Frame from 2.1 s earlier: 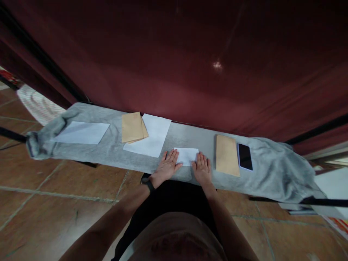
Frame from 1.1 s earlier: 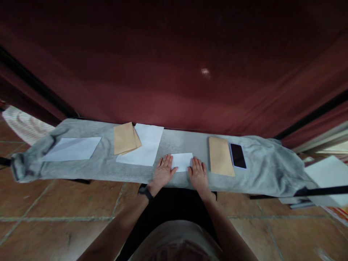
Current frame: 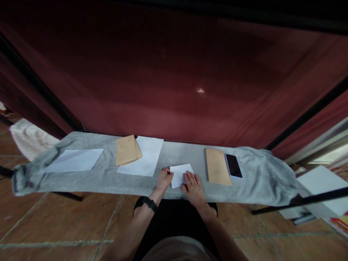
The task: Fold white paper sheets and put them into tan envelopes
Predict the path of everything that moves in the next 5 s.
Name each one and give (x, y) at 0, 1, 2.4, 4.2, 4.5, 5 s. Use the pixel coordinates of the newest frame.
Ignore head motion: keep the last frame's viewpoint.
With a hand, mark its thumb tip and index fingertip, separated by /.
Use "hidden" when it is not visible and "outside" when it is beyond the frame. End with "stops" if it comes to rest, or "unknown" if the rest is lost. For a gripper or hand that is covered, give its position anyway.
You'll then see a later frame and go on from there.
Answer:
tan envelope: (126, 149) (126, 149) (126, 149) (159, 176) (161, 177) (170, 182)
right hand: (184, 185)/(184, 175) (192, 173)/(190, 172) (194, 177)/(194, 176) (174, 179)/(170, 180) (178, 181)/(175, 181) (187, 183)/(183, 180)

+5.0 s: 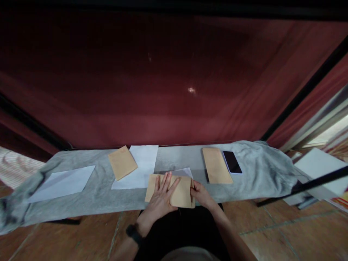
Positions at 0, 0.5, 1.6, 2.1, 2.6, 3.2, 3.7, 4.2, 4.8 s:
folded white paper: (182, 173) (182, 173) (182, 173) (182, 173) (182, 173) (181, 178) (181, 178) (190, 165) (182, 172)
tan envelope: (170, 191) (173, 190) (182, 200) (184, 201) (171, 195) (153, 191) stops
left hand: (176, 206)/(178, 180) (179, 199)/(181, 179) (183, 210)/(197, 194) (176, 213)/(187, 191) (167, 205)/(174, 183) (152, 203)/(149, 180) (150, 204)/(148, 182) stops
right hand: (187, 189)/(183, 187) (197, 182)/(194, 179) unknown

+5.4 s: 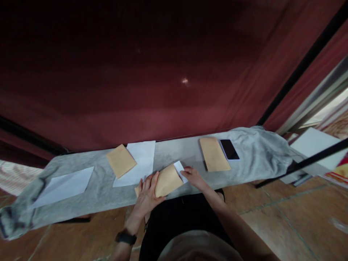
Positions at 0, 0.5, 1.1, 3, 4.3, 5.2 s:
tan envelope: (162, 183) (164, 184) (165, 184) (172, 162) (176, 162) (176, 161)
left hand: (162, 195)/(157, 173) (167, 193)/(165, 172) (168, 193)/(168, 172) (181, 182)/(175, 172) (181, 166)/(181, 159) (186, 170)/(187, 162)

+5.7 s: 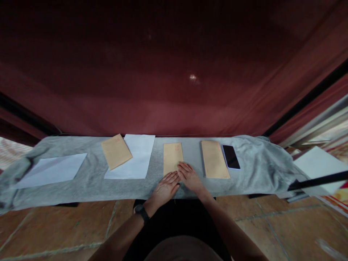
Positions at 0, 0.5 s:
right hand: (180, 173)/(176, 167) (179, 158)/(177, 150)

